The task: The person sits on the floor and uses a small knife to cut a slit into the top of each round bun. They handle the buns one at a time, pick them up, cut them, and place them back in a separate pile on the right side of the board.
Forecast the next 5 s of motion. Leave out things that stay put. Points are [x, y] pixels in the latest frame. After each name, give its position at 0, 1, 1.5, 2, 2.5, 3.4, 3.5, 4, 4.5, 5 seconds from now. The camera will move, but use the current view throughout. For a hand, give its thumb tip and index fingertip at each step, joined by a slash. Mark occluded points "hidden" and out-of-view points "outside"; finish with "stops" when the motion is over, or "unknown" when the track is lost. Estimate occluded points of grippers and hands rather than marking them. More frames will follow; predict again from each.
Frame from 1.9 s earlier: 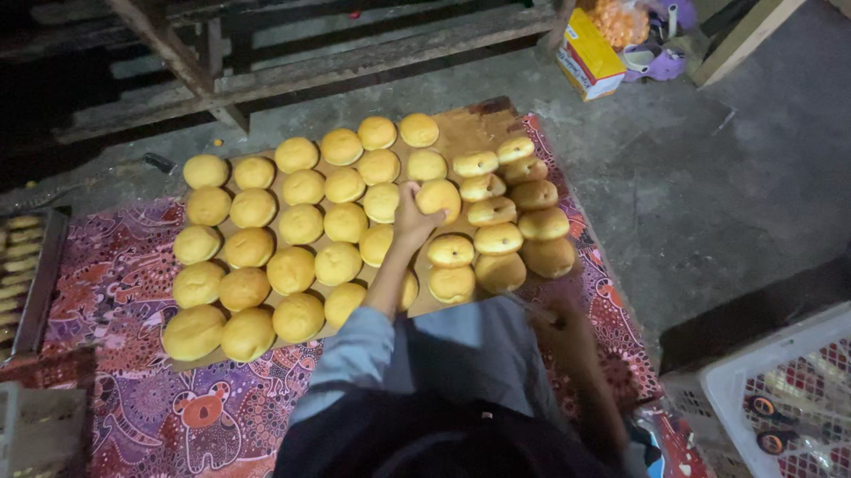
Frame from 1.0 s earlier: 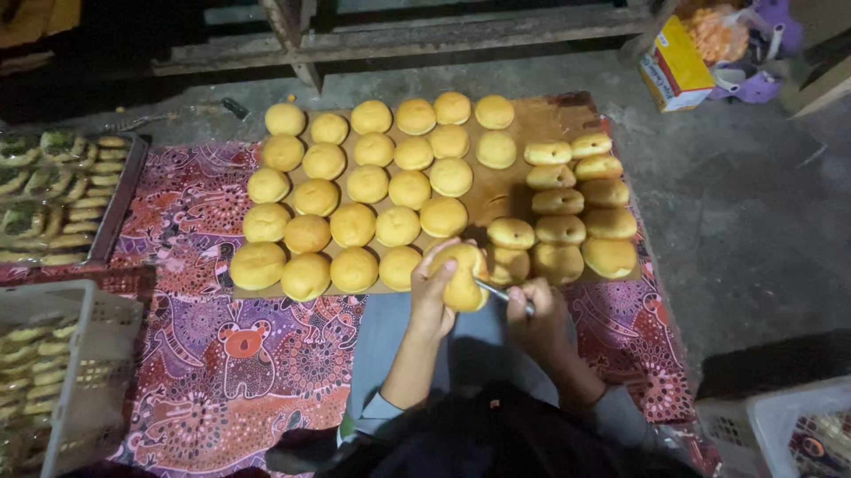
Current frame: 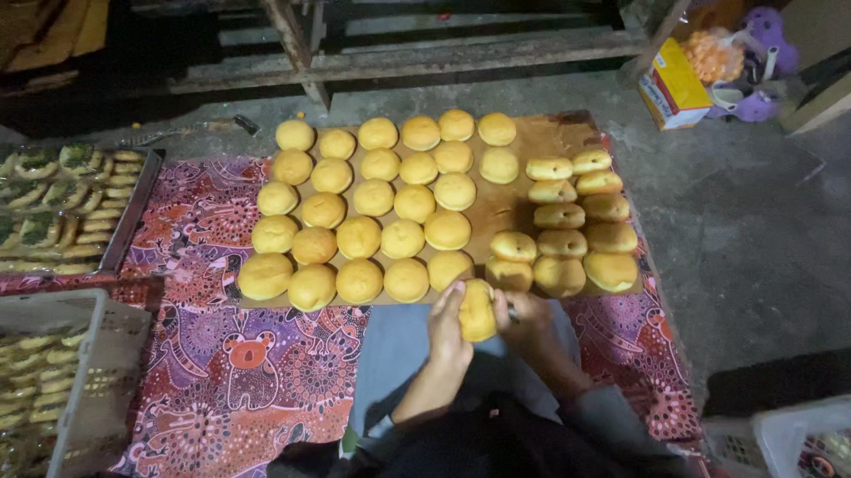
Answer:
small knife: [509, 311] [505, 293] [583, 241] [524, 238] [537, 276] [548, 267] [549, 266] [513, 299] [523, 328] [536, 315]
round golden bun: [477, 311] [479, 306] [508, 213] [519, 225] stops
round golden bun: [499, 165] [499, 165] [499, 165] [499, 165] [499, 165] [514, 182] [504, 202] [469, 270] [487, 309] [492, 324]
left hand: [460, 286]/[469, 278] [485, 293]/[473, 272] [500, 233]/[519, 200] [507, 236]/[526, 216] [514, 249]/[503, 208] [515, 183]/[497, 160] [496, 202]/[492, 182] [438, 265]/[457, 238] [507, 307]/[504, 282] [504, 309]/[502, 293]
right hand: [494, 295]/[497, 295] [494, 282]/[500, 286] [603, 261]/[586, 261] [508, 272]/[517, 253] [502, 298]/[527, 274] [552, 308]/[555, 296] [557, 290]/[561, 282] [515, 299]/[525, 297] [512, 311]/[518, 318] [513, 306]/[521, 318]

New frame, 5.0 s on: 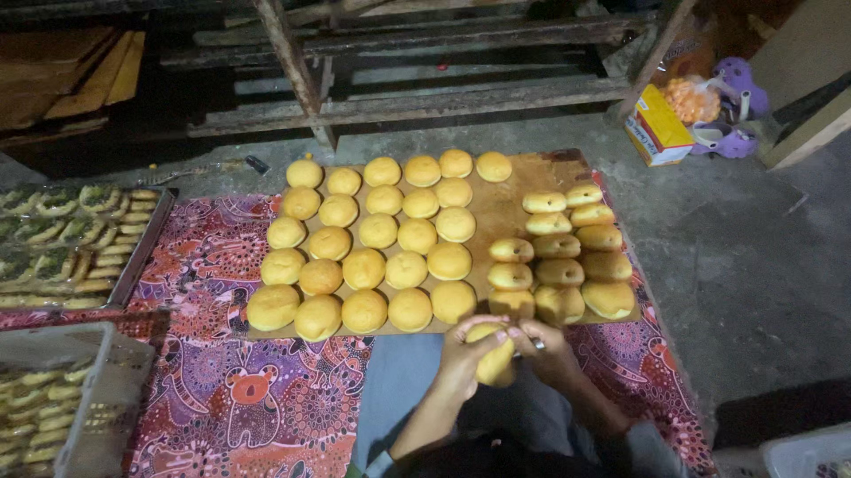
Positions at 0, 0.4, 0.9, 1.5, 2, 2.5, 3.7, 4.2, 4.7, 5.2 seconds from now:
small knife: [533, 343] [518, 334] hidden hidden [601, 342] hidden hidden [543, 303] [506, 334] [519, 353]
round golden bun: [491, 352] [484, 343] [486, 341] [506, 331] [511, 224] [504, 228] stops
round golden bun: [493, 166] [493, 166] [493, 166] [493, 166] [493, 166] [493, 166] [514, 168] [483, 277] [454, 318] [482, 356]
left hand: [502, 336]/[499, 321] [475, 320]/[479, 310] [477, 321]/[479, 311] [523, 360]/[501, 300] [506, 240]/[521, 212] [488, 172]/[481, 162] [521, 182]/[503, 156] [475, 278]/[464, 246] [451, 312]/[447, 285] [486, 341]/[490, 319]
right hand: [511, 334]/[519, 346] [501, 319]/[507, 333] [499, 311]/[505, 322] [516, 308]/[521, 317] [632, 330]/[625, 337] [631, 345]/[624, 345] [624, 346]/[619, 344] [549, 313]/[547, 301] [517, 329]/[525, 334] [524, 321]/[519, 339]

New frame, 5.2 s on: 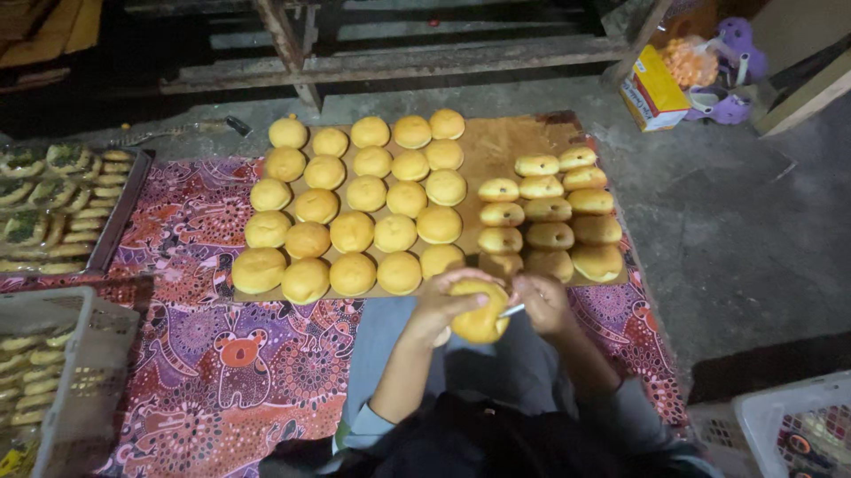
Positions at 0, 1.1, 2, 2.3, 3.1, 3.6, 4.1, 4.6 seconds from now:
small knife: [513, 309] [502, 285] [514, 279] [523, 271] [512, 282] [506, 288] [486, 295] [484, 303]
round golden bun: [479, 311] [470, 293] [486, 291] [496, 269] [498, 160] stops
round golden bun: [441, 262] [441, 262] [441, 262] [441, 262] [441, 262] [463, 265] [438, 278] [461, 290]
left hand: [483, 296]/[487, 275] [463, 273]/[464, 260] [484, 274]/[482, 261] [499, 296]/[503, 244] [455, 181]/[454, 179] [470, 281]/[448, 253] [416, 264]/[424, 252] [460, 277]/[453, 257]
right hand: [520, 278]/[513, 296] [488, 269]/[484, 274] [500, 264]/[502, 263] [536, 259]/[535, 256] [614, 307]/[610, 317] [528, 297]/[530, 293] [489, 299]/[500, 297] [485, 296]/[486, 299]

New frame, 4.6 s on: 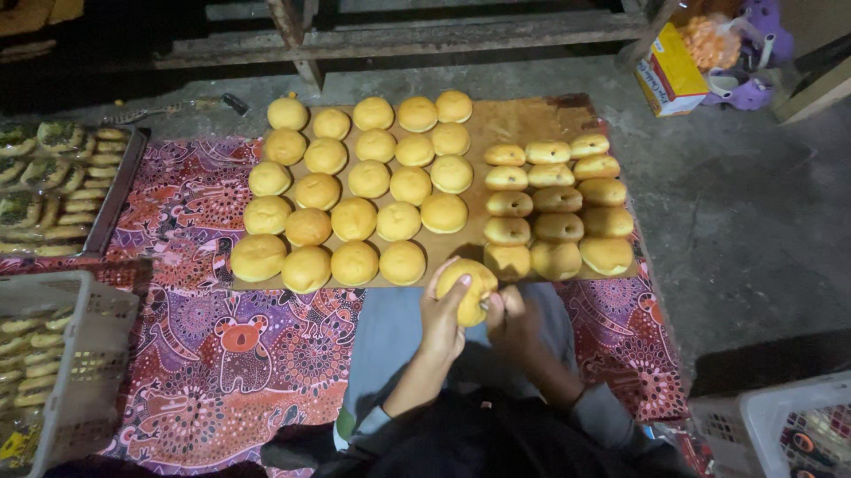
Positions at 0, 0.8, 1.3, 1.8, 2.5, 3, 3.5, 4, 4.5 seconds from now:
small knife: [489, 304] [495, 300] [503, 305] [497, 299] [560, 271] [586, 323] [507, 279] [488, 292] [504, 301]
round golden bun: [467, 292] [463, 306] [466, 313] [461, 305] [462, 250] stops
round golden bun: [443, 212] [443, 212] [443, 212] [443, 212] [443, 212] [443, 212] [462, 240] [453, 279] [471, 305]
left hand: [465, 278]/[458, 257] [450, 283]/[450, 273] [466, 287]/[469, 277] [452, 275]/[462, 270] [459, 284]/[467, 237] [458, 218]/[444, 196] [461, 236]/[448, 213] [451, 270]/[448, 246] [475, 281]/[478, 265]
right hand: [490, 297]/[492, 301] [482, 284]/[488, 293] [482, 295]/[483, 301] [477, 288]/[485, 303] [587, 256]/[582, 260] [611, 311]/[611, 324] [526, 294]/[523, 283] [499, 287]/[509, 295] [495, 281]/[503, 293]

